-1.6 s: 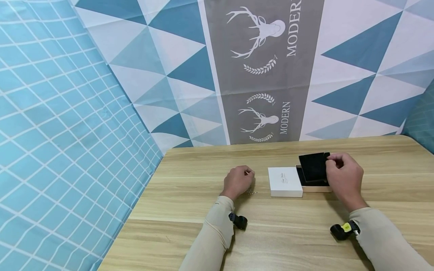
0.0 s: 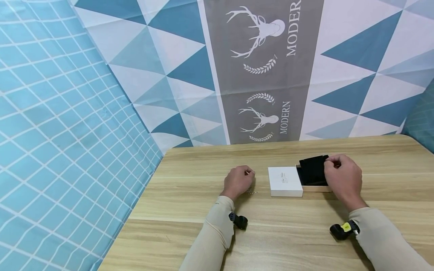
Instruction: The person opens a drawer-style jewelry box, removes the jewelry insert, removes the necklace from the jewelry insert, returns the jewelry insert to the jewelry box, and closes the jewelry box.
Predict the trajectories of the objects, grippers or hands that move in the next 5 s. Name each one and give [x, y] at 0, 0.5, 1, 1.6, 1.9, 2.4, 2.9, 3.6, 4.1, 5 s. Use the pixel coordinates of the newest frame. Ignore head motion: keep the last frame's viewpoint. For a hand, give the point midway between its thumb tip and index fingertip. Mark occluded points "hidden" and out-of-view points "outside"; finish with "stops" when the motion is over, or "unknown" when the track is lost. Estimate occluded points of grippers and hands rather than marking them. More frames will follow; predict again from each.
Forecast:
black velvet jewelry insert: [313, 169] [312, 170] [311, 171] [310, 172] [310, 172] [310, 173] [308, 174] stops
right hand: [328, 162] [327, 163] [326, 165] [324, 165] [324, 165] [322, 167] [320, 167] [319, 169] [319, 170] [316, 173]

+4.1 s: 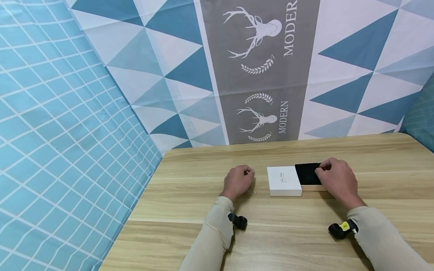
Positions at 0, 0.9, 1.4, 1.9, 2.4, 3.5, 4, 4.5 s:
left hand: [251, 173] [252, 174] [253, 174] [260, 172] [267, 177] [271, 181] stops

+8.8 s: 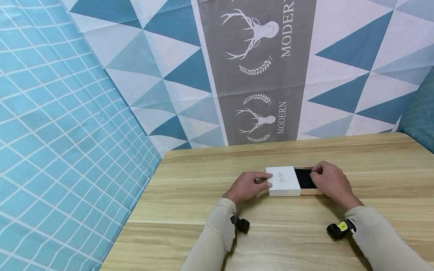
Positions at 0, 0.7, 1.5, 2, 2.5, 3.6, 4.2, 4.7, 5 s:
right hand: [311, 174] [311, 173] [309, 173] [308, 174] [308, 174] [305, 173] [303, 174] stops

